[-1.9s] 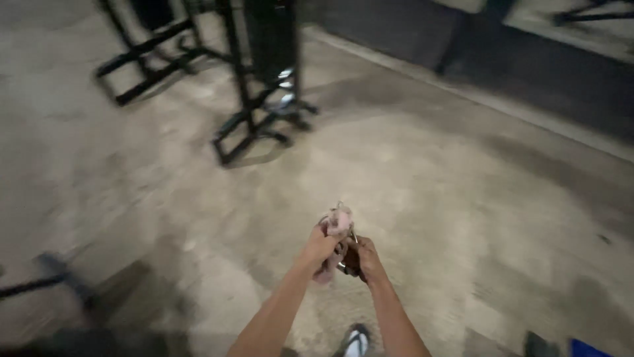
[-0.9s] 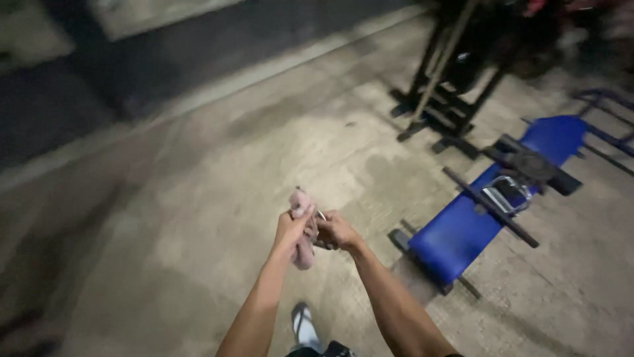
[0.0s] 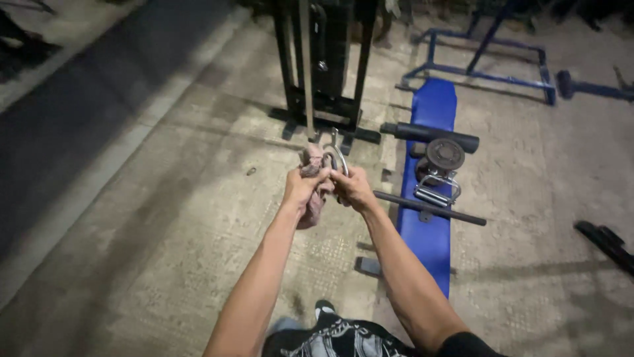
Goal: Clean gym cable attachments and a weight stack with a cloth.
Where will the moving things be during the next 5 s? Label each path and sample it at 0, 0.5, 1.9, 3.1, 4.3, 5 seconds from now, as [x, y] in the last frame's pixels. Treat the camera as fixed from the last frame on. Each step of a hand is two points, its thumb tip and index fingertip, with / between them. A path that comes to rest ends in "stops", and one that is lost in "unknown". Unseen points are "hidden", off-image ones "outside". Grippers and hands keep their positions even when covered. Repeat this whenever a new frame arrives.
pink patterned cloth: [314, 183] [328, 115] [445, 172] [425, 177] [456, 148] [421, 130]
chrome cable handle: [336, 167] [356, 135] [447, 227] [458, 203] [451, 203] [453, 194]
dark straight bar attachment: [429, 207] [429, 207] [429, 207] [457, 180] [452, 175] [452, 175]
left hand: [328, 171]/[327, 173] [339, 112]/[340, 109] [437, 173]/[442, 175] [420, 178]/[431, 172] [451, 142]/[452, 141] [419, 129]/[427, 125]
right hand: [332, 171]/[337, 183] [347, 109]/[343, 119] [469, 181]/[453, 179] [473, 155]/[459, 155] [432, 154]/[438, 153] [440, 143]/[445, 145]

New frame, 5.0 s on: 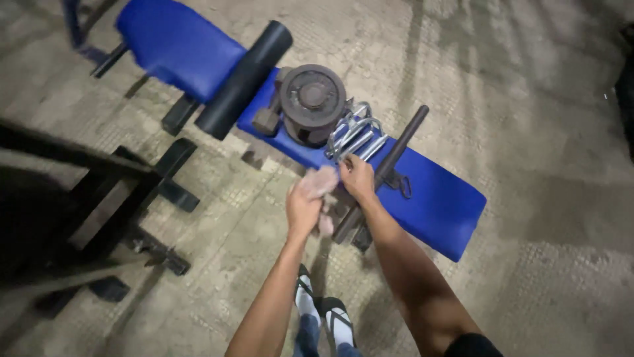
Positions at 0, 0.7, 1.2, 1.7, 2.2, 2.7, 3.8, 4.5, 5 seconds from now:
pink patterned cloth: [320, 190] [195, 345] outside outside outside outside [406, 329] [468, 350] [498, 342]
chrome cable handle: [365, 145] [385, 161] stops
left hand: [317, 193]/[316, 177] [195, 355]/[194, 339] outside outside outside outside [398, 275]/[397, 265] [461, 309]/[473, 308] [484, 280]/[500, 291]
right hand: [340, 161]/[345, 155] [208, 340]/[199, 335] outside outside outside outside [414, 336]/[428, 313] [491, 327]/[492, 307] [518, 331]/[531, 313]

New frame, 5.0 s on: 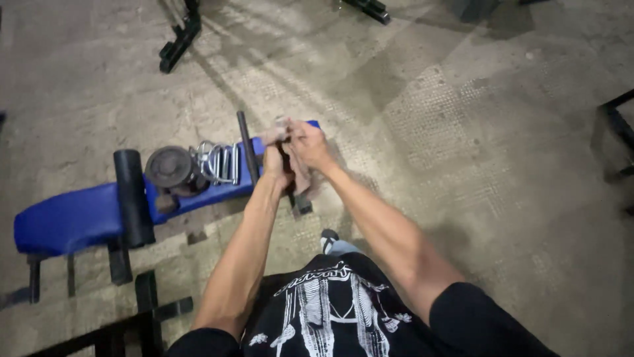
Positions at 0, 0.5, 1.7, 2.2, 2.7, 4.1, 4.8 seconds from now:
pink patterned cloth: [291, 149] [297, 118] [331, 137] [462, 137] outside outside outside
left hand: [279, 132]/[294, 131] [296, 123]/[299, 123] [315, 132]/[321, 147] [469, 106]/[464, 111] outside outside outside
right hand: [289, 133]/[284, 120] [301, 116]/[299, 114] [344, 121]/[333, 118] [488, 142]/[467, 135] outside outside outside

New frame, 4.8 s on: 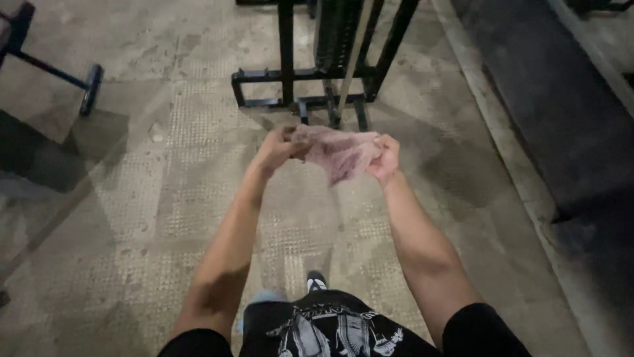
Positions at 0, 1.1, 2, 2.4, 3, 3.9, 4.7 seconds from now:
pink patterned cloth: [335, 151] [251, 145] [303, 217] [314, 239] [305, 215] [243, 80] [278, 61]
small shiny metal shackle: hidden [251, 106] [251, 106] [251, 106] [272, 189] [208, 48] hidden
left hand: [307, 139]/[300, 127] [248, 128]/[254, 127] [292, 201]/[293, 199] [304, 224]/[304, 216] [298, 213]/[295, 210] [219, 58]/[220, 53] [255, 32]/[270, 32]
right hand: [380, 142]/[370, 143] [265, 125]/[256, 131] [304, 198]/[292, 204] [313, 219]/[311, 226] [309, 204]/[305, 199] [237, 76]/[235, 81] [272, 46]/[267, 52]

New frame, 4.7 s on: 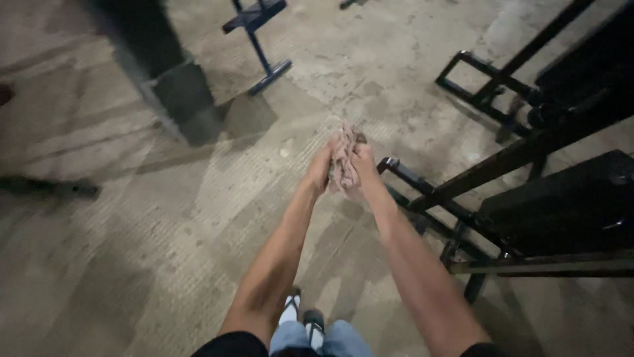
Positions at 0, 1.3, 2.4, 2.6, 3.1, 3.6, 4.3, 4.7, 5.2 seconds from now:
pink patterned cloth: [345, 159] [338, 155] [71, 281] outside outside outside outside outside outside
small shiny metal shackle: hidden [327, 154] [45, 310] outside hidden hidden outside outside outside
left hand: [333, 136]/[348, 137] [333, 150]/[343, 144] [52, 294]/[50, 281] outside outside outside outside outside outside
right hand: [346, 145]/[340, 146] [337, 153]/[341, 156] [66, 283]/[73, 276] outside outside outside outside outside outside

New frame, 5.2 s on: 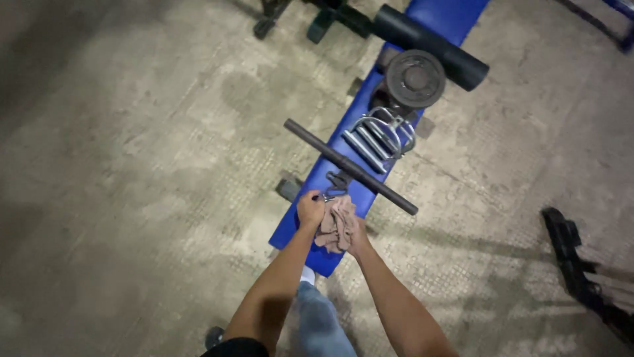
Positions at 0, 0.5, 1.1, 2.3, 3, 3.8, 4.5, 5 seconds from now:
pink patterned cloth: [337, 223] [250, 220] outside hidden hidden hidden hidden hidden
small shiny metal shackle: [321, 197] [309, 234] [309, 234] hidden hidden hidden hidden hidden
left hand: [323, 197]/[319, 194] [225, 211]/[234, 208] outside unknown
right hand: [347, 211]/[335, 205] [254, 214]/[240, 206] outside unknown

